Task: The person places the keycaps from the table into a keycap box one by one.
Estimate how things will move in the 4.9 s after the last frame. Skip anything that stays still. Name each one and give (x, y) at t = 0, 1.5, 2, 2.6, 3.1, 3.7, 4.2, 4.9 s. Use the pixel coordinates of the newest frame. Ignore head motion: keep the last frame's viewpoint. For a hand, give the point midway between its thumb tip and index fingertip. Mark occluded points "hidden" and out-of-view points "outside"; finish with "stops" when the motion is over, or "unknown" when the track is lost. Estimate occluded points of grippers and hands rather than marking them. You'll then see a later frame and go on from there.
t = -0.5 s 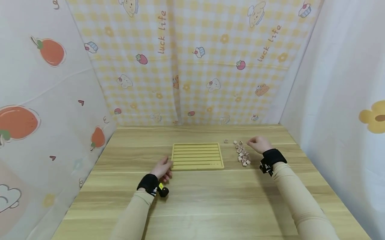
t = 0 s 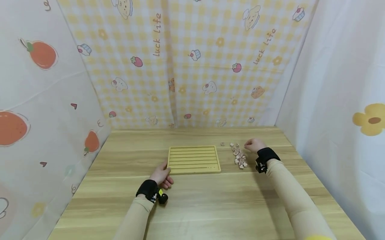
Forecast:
wide pale pink keycap: hidden hidden (235, 134) (203, 137) (180, 146) (178, 148) (175, 149) (173, 149)
right hand: (244, 147) (238, 147) (234, 131) (203, 135) (178, 148) (177, 150) (173, 150) (179, 146)

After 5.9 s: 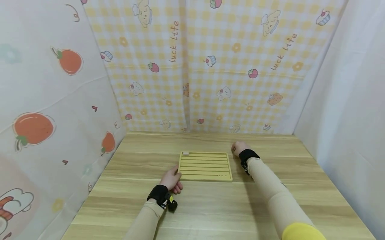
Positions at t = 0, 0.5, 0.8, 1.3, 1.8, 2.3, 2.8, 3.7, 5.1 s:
small pale pink keycap: (233, 149) (228, 137) (226, 137) (218, 141) (200, 144) (193, 150) (192, 153) stops
right hand: (231, 151) (227, 136) (224, 135) (215, 136) (197, 146) (191, 152) (190, 154) (194, 152) (234, 140)

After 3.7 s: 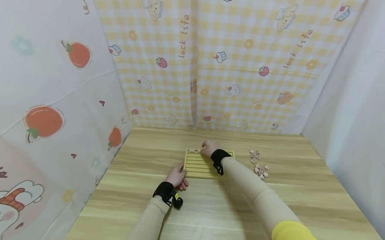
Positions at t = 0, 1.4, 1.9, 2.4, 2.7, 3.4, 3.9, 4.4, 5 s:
small pale pink keycap: hidden (245, 141) (241, 134) (232, 138) (221, 139) (204, 152) stops
right hand: (200, 149) (242, 139) (239, 133) (229, 138) (218, 141) (201, 154) (201, 153) (202, 153) (247, 150)

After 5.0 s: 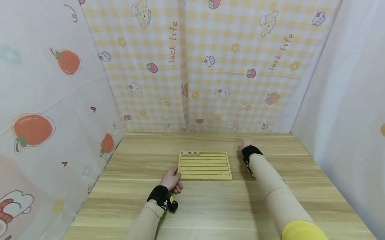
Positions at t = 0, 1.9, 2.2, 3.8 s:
small pale pink keycap: hidden (220, 143) (218, 144) (203, 154)
right hand: (239, 149) (217, 143) (214, 144) (200, 155)

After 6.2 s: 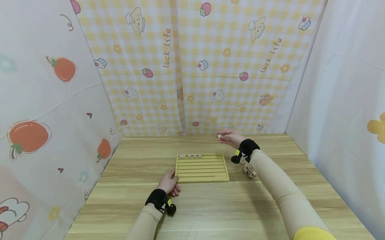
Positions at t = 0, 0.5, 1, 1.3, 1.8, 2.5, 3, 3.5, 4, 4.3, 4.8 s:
small pale pink keycap: (220, 136) (214, 139) (209, 151) (206, 155) stops
small pale pink keycap: hidden hidden hidden hidden hidden hidden hidden hidden (233, 145) (228, 142) (225, 141)
right hand: (218, 135) (212, 140) (207, 153) (204, 157) (202, 157) (214, 154) (241, 157) (243, 158) (232, 142) (226, 140) (222, 142)

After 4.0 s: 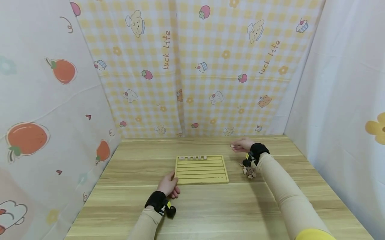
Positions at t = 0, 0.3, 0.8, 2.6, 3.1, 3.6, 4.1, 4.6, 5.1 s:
small pale pink keycap: (232, 146) (227, 144) (224, 142) (210, 157) stops
small pale pink keycap: hidden hidden hidden hidden hidden hidden hidden (236, 155) (218, 145)
right hand: (232, 144) (226, 141) (221, 143) (208, 158) (208, 159) (221, 153) (240, 165) (233, 157) (219, 145)

